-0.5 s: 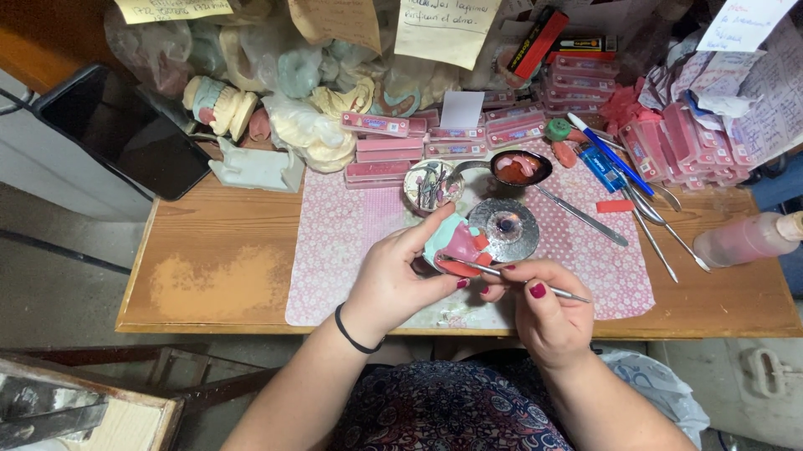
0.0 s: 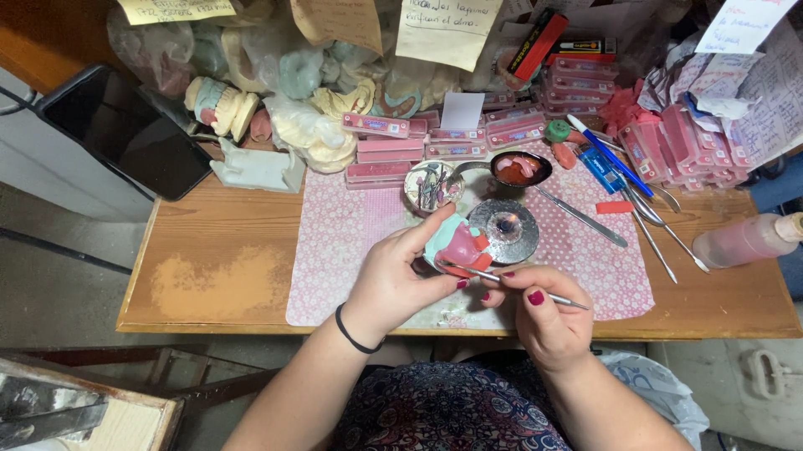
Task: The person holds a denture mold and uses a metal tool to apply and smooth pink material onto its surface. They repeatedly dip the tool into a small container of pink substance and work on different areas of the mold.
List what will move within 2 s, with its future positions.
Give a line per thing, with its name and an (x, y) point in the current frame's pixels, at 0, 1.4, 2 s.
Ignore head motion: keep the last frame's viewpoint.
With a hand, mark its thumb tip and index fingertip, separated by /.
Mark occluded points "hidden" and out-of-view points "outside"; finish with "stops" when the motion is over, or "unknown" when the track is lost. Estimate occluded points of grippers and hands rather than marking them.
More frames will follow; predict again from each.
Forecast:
metal wax sculpting tool: (514, 283) (563, 241) (565, 244)
left hand: (462, 284)/(450, 208) (446, 277)/(444, 202) (452, 276)/(446, 202)
right hand: (530, 293)/(505, 282) (580, 235)/(561, 233) (582, 238)/(563, 236)

